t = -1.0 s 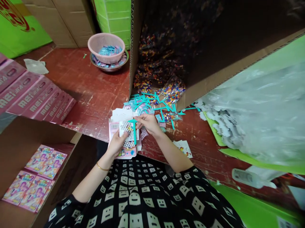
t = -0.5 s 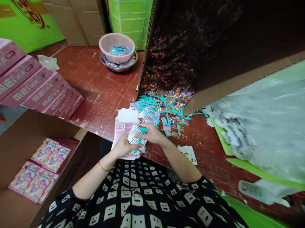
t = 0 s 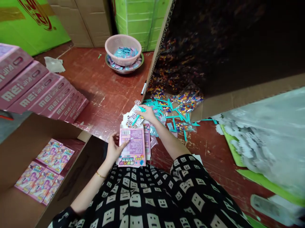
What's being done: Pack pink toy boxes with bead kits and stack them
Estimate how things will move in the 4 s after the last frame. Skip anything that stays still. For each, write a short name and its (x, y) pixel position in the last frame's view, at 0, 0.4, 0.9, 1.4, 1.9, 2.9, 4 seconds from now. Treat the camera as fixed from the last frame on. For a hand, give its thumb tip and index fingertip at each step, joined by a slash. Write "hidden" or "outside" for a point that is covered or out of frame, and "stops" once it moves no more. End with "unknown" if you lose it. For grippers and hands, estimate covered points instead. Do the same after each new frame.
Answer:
bead kit bundle with pattern cards and teal tool: (134, 117) (135, 131) hidden hidden hidden hidden hidden
pink toy box: (132, 146) (132, 155) (135, 162) (135, 166) (137, 172) (84, 110) hidden
pink toy box: (147, 139) (147, 139) (147, 139) (147, 139) (147, 139) (147, 139) (137, 136)
left hand: (127, 140)/(117, 132) (130, 144)/(125, 138) (135, 151)/(128, 144) (131, 150)/(127, 150) (130, 151)/(127, 148) (81, 132)/(89, 131) (127, 134)/(121, 123)
right hand: (133, 111)/(137, 107) (134, 123)/(136, 118) (136, 146)/(136, 144) (144, 153)/(141, 151) (143, 154)/(140, 150) (152, 129)/(151, 117) (141, 148)/(148, 136)

